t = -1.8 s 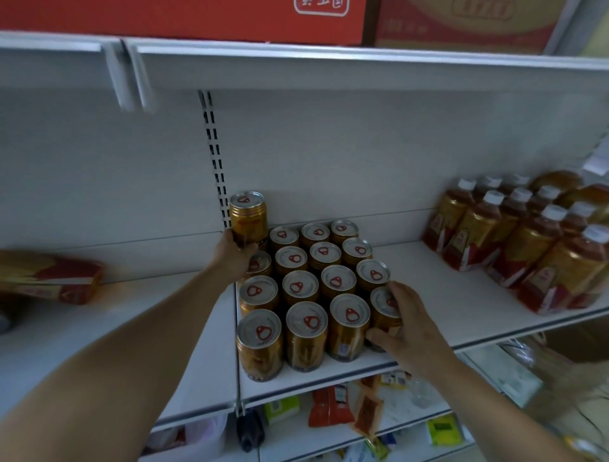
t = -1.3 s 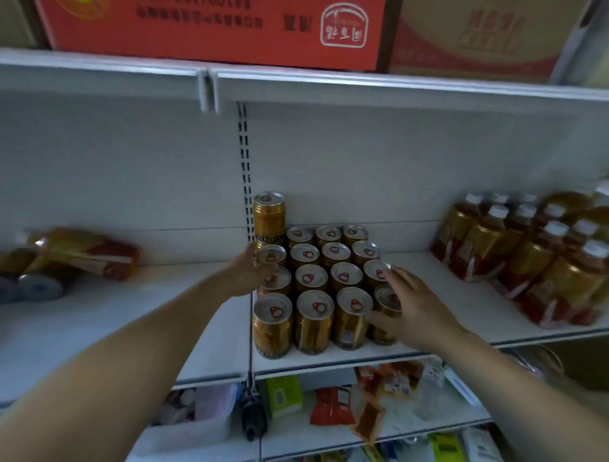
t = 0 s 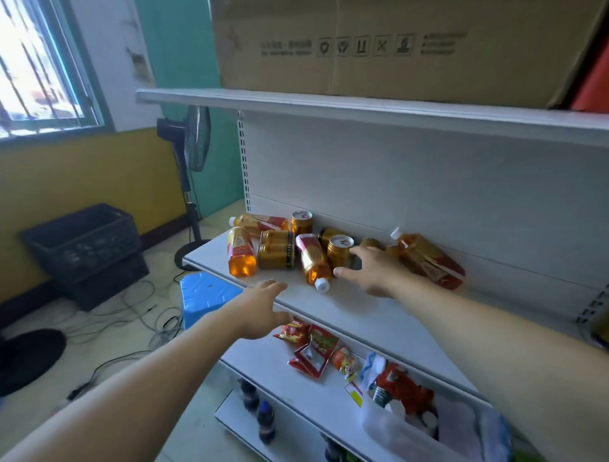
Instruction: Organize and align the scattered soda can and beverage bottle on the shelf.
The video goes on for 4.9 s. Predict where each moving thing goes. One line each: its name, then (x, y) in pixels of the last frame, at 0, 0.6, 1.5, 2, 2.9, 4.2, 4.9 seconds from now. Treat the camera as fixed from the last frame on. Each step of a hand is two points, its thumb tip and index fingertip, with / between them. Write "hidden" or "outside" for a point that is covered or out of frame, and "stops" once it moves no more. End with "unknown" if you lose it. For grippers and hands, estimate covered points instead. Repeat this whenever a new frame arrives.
iced tea bottle with white cap: (241, 251) (239, 250) (238, 231) (240, 239) (232, 231) outside outside
iced tea bottle with white cap: (313, 261) (310, 259) (309, 248) (311, 245) (309, 256) hidden hidden
left hand: (294, 313)/(288, 279) (251, 249)/(238, 241) (244, 245)/(223, 212) (245, 260)/(237, 237) (240, 246)/(231, 229) outside outside
right hand: (331, 269)/(348, 248) (303, 279)/(324, 240) (311, 219)/(325, 210) (294, 249)/(325, 225) (292, 261)/(316, 240) unknown

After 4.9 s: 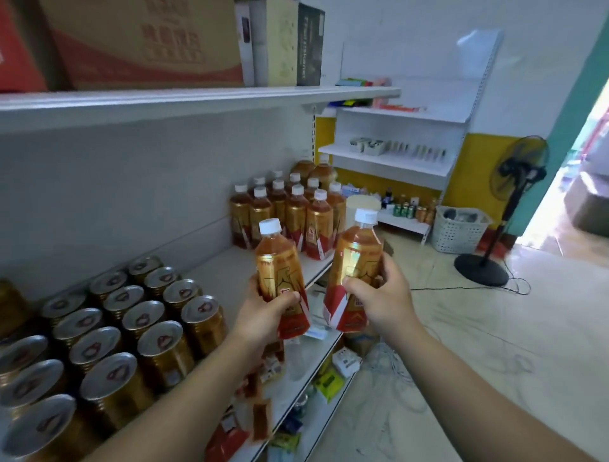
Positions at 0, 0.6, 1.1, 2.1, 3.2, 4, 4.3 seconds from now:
iced tea bottle with white cap: (281, 280) (267, 264) (254, 264) (258, 264) (258, 262) (288, 249) (295, 245)
iced tea bottle with white cap: (354, 272) (319, 243) (291, 238) (286, 227) (289, 221) (291, 214) (291, 214)
left hand: (299, 291)/(273, 269) (284, 275)/(250, 263) (271, 276)/(240, 265) (274, 282)/(244, 266) (274, 281)/(245, 264) (302, 267)/(272, 251) (308, 263)/(278, 249)
right hand: (340, 280)/(357, 252) (312, 255)/(316, 226) (288, 251)/(294, 222) (282, 239)/(286, 201) (286, 265)/(291, 226) (335, 273)/(326, 268) (350, 251)/(347, 243)

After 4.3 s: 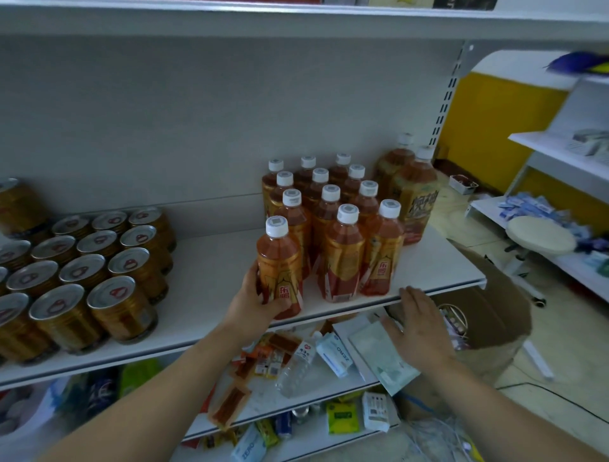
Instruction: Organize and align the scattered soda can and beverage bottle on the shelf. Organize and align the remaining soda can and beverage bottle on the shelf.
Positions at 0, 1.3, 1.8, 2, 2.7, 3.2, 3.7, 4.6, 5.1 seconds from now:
iced tea bottle with white cap: (280, 269) (302, 261) (308, 259) stops
left hand: (288, 300)/(268, 261) (314, 292)/(284, 252) (247, 314)/(227, 251) (110, 398)/(108, 310) outside outside outside outside outside
right hand: (379, 313)/(399, 295) (380, 296)/(395, 264) (353, 241)/(385, 199) (221, 263)/(264, 202) outside outside outside outside outside

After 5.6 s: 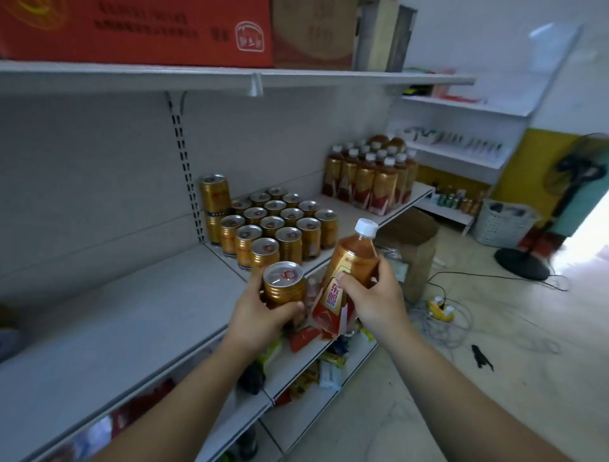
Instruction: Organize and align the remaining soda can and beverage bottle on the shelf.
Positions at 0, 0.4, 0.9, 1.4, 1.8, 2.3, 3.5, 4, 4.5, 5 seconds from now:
iced tea bottle with white cap: (344, 279) (437, 254) (396, 208) (346, 195) (329, 193) (320, 189) (320, 181) (322, 176) stops
gold soda can: (285, 293) (389, 267) (370, 211) (317, 181) (283, 189) (262, 183) (249, 182) stops
left hand: (304, 304)/(282, 266) (408, 277)/(388, 245) (386, 218)/(366, 198) (330, 186)/(310, 170) (293, 196)/(270, 180) (271, 187)/(247, 178) (250, 190)/(230, 169) stops
right hand: (339, 272)/(356, 252) (438, 246)/(452, 228) (394, 199)/(406, 185) (346, 191)/(351, 172) (329, 193)/(331, 175) (318, 191)/(320, 173) (316, 190)/(325, 169) (317, 186)/(332, 170) (319, 192)/(334, 178) (320, 192)/(336, 179)

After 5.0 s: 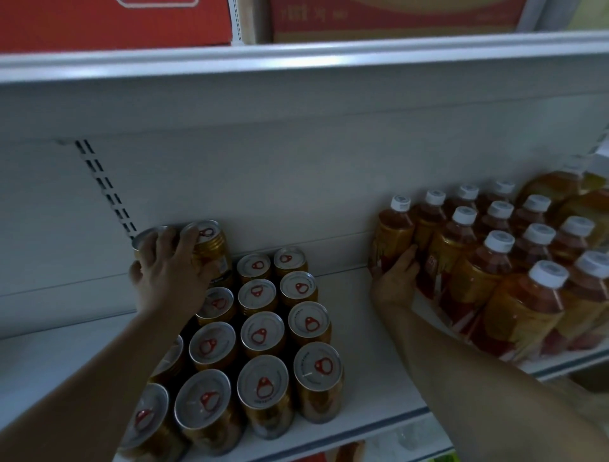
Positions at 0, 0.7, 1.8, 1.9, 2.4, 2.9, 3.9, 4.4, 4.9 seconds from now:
left hand: (216, 263)/(192, 226) (220, 280)/(206, 252) outside outside outside outside outside outside outside
right hand: (375, 265)/(415, 249) (289, 246)/(315, 209) outside outside outside outside outside outside outside

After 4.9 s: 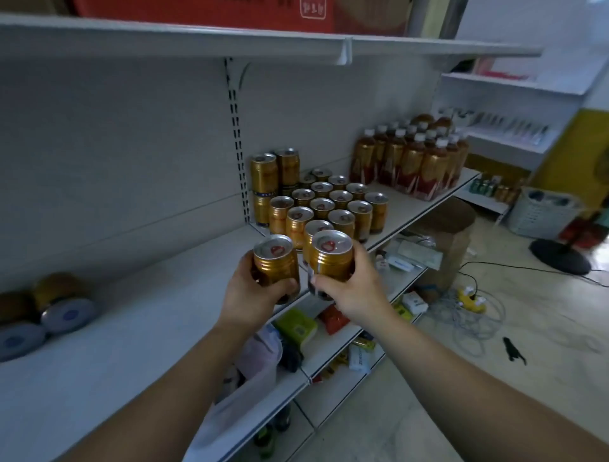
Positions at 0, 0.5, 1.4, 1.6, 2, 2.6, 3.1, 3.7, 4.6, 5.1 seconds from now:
gold soda can: (276, 267) (291, 195) (281, 180) stops
gold soda can: (331, 261) (345, 182) (306, 172) (303, 175) (309, 172) stops
gold soda can: (16, 324) (16, 324) (16, 324) (16, 324) (16, 324) (16, 324) (16, 324) (17, 322) (53, 349) (260, 260)
gold soda can: (64, 302) (64, 302) (64, 302) (64, 302) (64, 302) (64, 302) (64, 302) (68, 302) (123, 322) (317, 248)
left hand: (295, 284)/(272, 252) (307, 210)/(289, 187) (297, 190)/(272, 173) (296, 192)/(268, 175) (296, 189)/(255, 172) (189, 284)/(141, 258) (49, 395)/outside (17, 305)/outside (76, 366)/(38, 340) (278, 274)/(254, 245)
right hand: (311, 278)/(334, 239) (329, 192)/(342, 172) (302, 184)/(303, 164) (304, 185)/(304, 167) (305, 161)/(301, 138) (187, 235)/(170, 200) (51, 312)/(62, 281) (30, 302)/(72, 280) (100, 346)/(122, 295) (301, 248)/(320, 222)

